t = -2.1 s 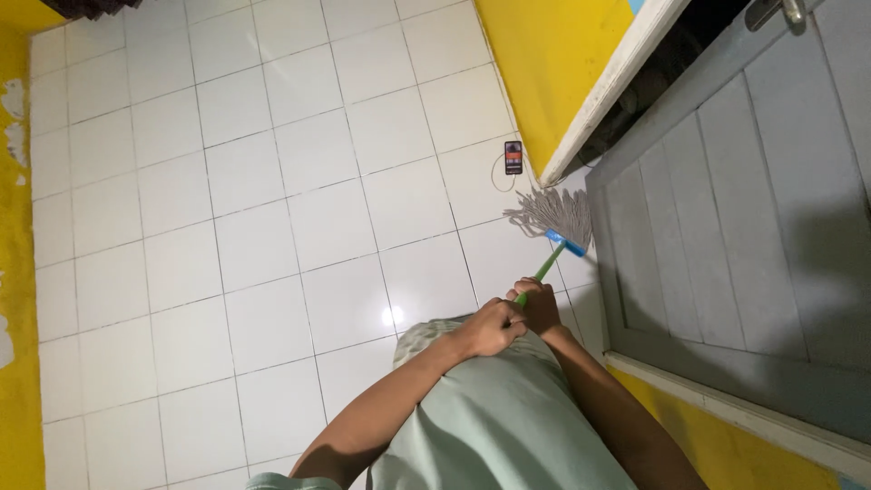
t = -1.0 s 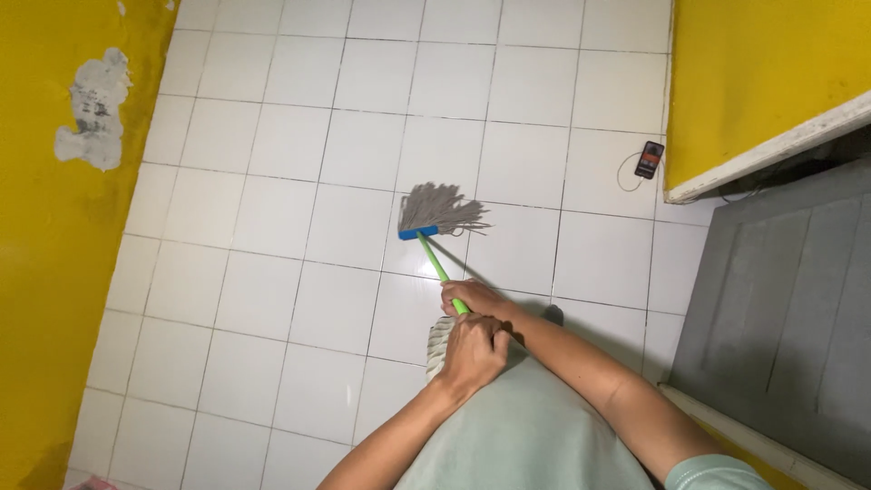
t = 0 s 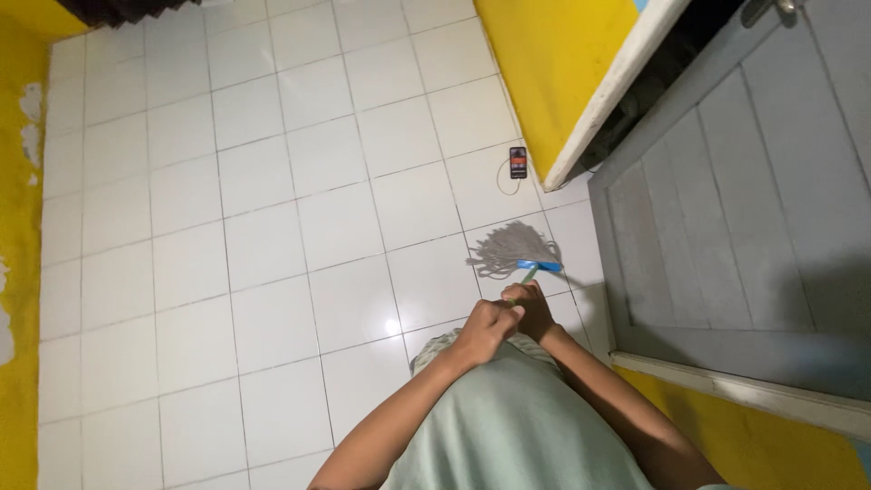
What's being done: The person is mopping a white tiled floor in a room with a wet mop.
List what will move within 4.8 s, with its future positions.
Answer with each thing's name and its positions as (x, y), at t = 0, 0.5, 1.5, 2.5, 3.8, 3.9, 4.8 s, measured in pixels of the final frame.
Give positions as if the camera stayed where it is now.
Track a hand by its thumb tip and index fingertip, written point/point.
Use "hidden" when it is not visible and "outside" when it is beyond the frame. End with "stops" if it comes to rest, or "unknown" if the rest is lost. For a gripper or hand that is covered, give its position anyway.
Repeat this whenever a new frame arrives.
string mop with green handle: (535, 265) (576, 258) (621, 261) (622, 262) (617, 241) (620, 242) (410, 287)
left hand: (519, 310)/(500, 333) (553, 319)/(538, 333) (567, 323)/(553, 342) (572, 330)/(560, 344) (659, 313)/(643, 323) (661, 325)/(644, 332) (467, 342)/(470, 353)
right hand: (500, 305)/(508, 303) (527, 303)/(544, 309) (545, 307)/(561, 312) (550, 307)/(565, 313) (587, 286)/(599, 278) (589, 293)/(602, 285) (421, 336)/(423, 325)

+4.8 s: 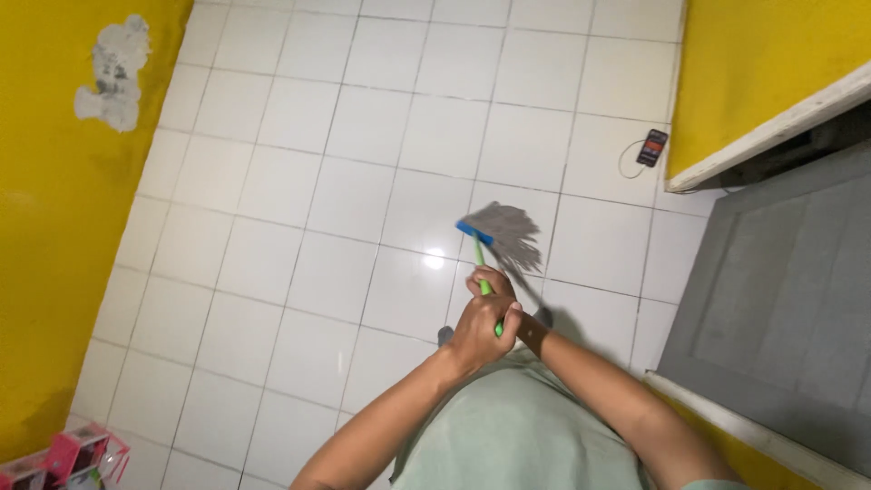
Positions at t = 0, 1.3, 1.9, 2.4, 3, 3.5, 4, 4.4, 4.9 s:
string mop with green handle: (479, 234) (606, 298) (685, 329) (530, 290) (381, 286) (522, 310) (682, 378) (585, 359) (379, 318)
left hand: (516, 308)/(513, 319) (639, 387)/(633, 384) (627, 383)/(611, 383) (539, 360)/(529, 363) (428, 336)/(427, 344) (535, 381)/(521, 389) (618, 463)/(609, 459) (573, 451)/(556, 450) (451, 420)/(451, 425)
right hand: (467, 284)/(475, 275) (592, 348)/(597, 331) (610, 339)/(622, 348) (511, 316)/(521, 324) (399, 327)/(417, 328) (503, 348)/(515, 352) (597, 392)/(609, 405) (536, 383)/(550, 389) (406, 376)/(410, 363)

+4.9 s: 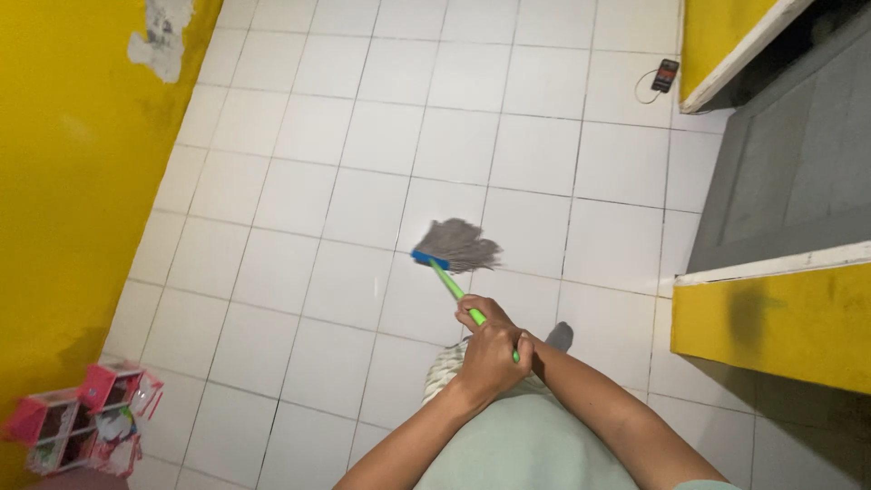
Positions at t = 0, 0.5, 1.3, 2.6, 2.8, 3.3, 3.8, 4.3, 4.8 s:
string mop with green handle: (435, 260) (468, 289) (734, 370) (421, 326) (461, 332) (676, 353) (721, 358) (575, 340) (400, 302)
left hand: (523, 339)/(522, 348) (539, 346)/(527, 356) (722, 477)/(704, 476) (470, 416)/(463, 434) (510, 420)/(498, 436) (695, 463)/(683, 463) (690, 458)/(683, 458) (587, 427)/(578, 433) (421, 369)/(421, 380)
right hand: (461, 322)/(465, 308) (479, 335)/(485, 333) (663, 405)/(675, 419) (428, 383)/(436, 378) (461, 382)/(467, 380) (635, 396)/(642, 402) (635, 407)/(645, 390) (545, 403)/(543, 357) (421, 376)/(405, 336)

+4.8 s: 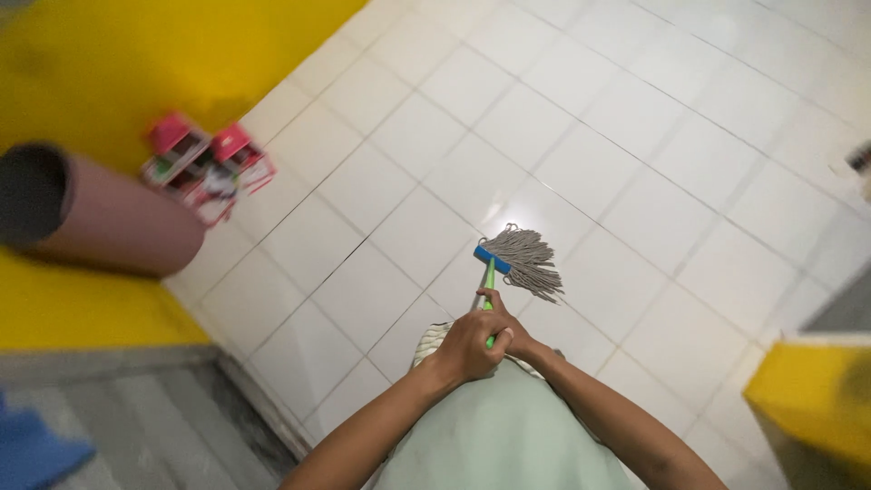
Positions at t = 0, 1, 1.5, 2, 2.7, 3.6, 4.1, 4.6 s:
string mop with green handle: (495, 259) (451, 213) (498, 204) (496, 192) (537, 188) (546, 167) (565, 121) (599, 103)
left hand: (504, 334)/(496, 343) (506, 238)/(501, 257) (489, 247)/(482, 259) (455, 271)/(454, 269) (502, 277)/(498, 262) (498, 259)/(495, 240) (508, 223)/(499, 202) (542, 183)/(538, 171)
right hand: (478, 334)/(477, 291) (465, 270)/(475, 266) (484, 278)/(490, 269) (472, 253)/(467, 246) (511, 267)/(499, 248) (500, 254)/(498, 233) (511, 221)/(511, 196) (532, 183)/(545, 164)

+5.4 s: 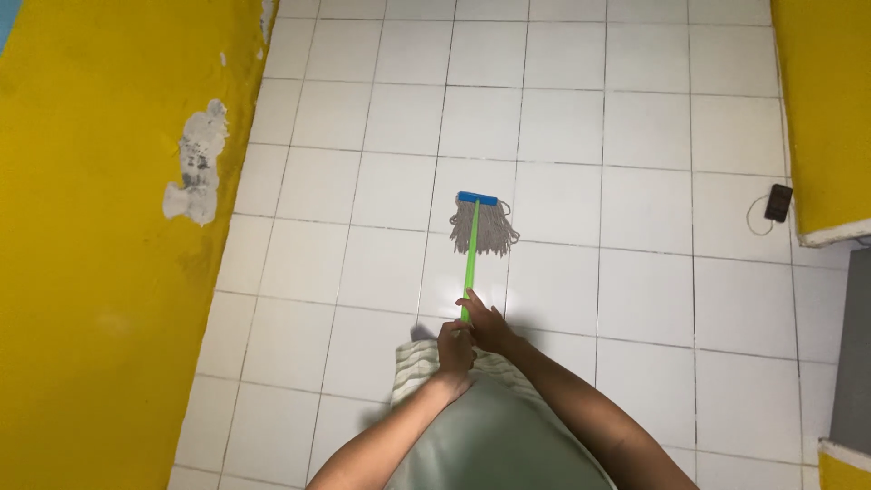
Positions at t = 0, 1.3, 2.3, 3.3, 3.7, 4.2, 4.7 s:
string mop with green handle: (475, 223) (481, 46) outside outside outside outside outside
left hand: (465, 332)/(467, 326) (436, 119)/(438, 120) (464, 16)/(460, 17) outside outside outside outside
right hand: (464, 330)/(458, 303) (446, 131)/(443, 108) (468, 27)/(464, 8) outside outside outside outside

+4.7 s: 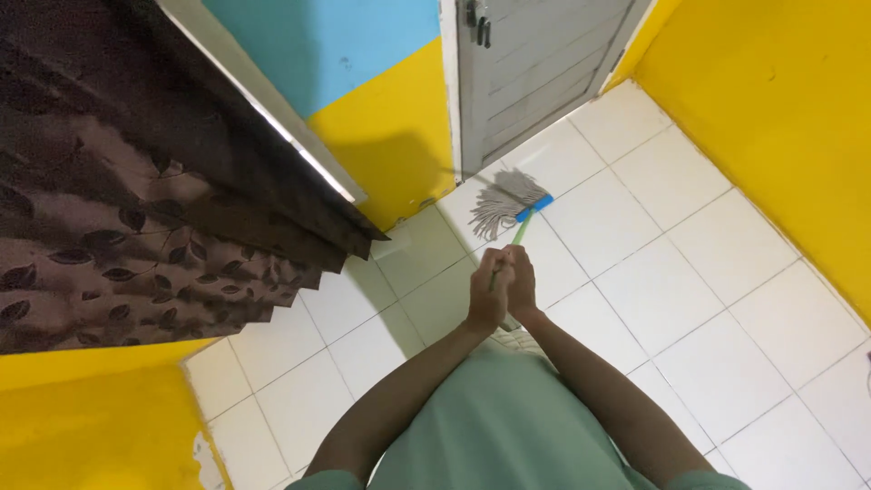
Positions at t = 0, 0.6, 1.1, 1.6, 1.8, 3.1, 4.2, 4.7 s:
string mop with green handle: (524, 212) (458, 253) (355, 296) (315, 327) (363, 329) (543, 253) (404, 395) (514, 322)
left hand: (504, 265)/(507, 263) (462, 285)/(451, 299) (445, 321)/(442, 334) (406, 312)/(402, 317) (407, 299)/(405, 318) (530, 349)/(517, 368) (445, 432)/(451, 443) (527, 374)/(521, 398)
right hand: (496, 262)/(503, 257) (441, 312)/(440, 293) (407, 342)/(395, 331) (362, 345)/(362, 336) (403, 320)/(406, 318) (501, 314)/(511, 318) (420, 422)/(428, 418) (497, 356)/(504, 352)

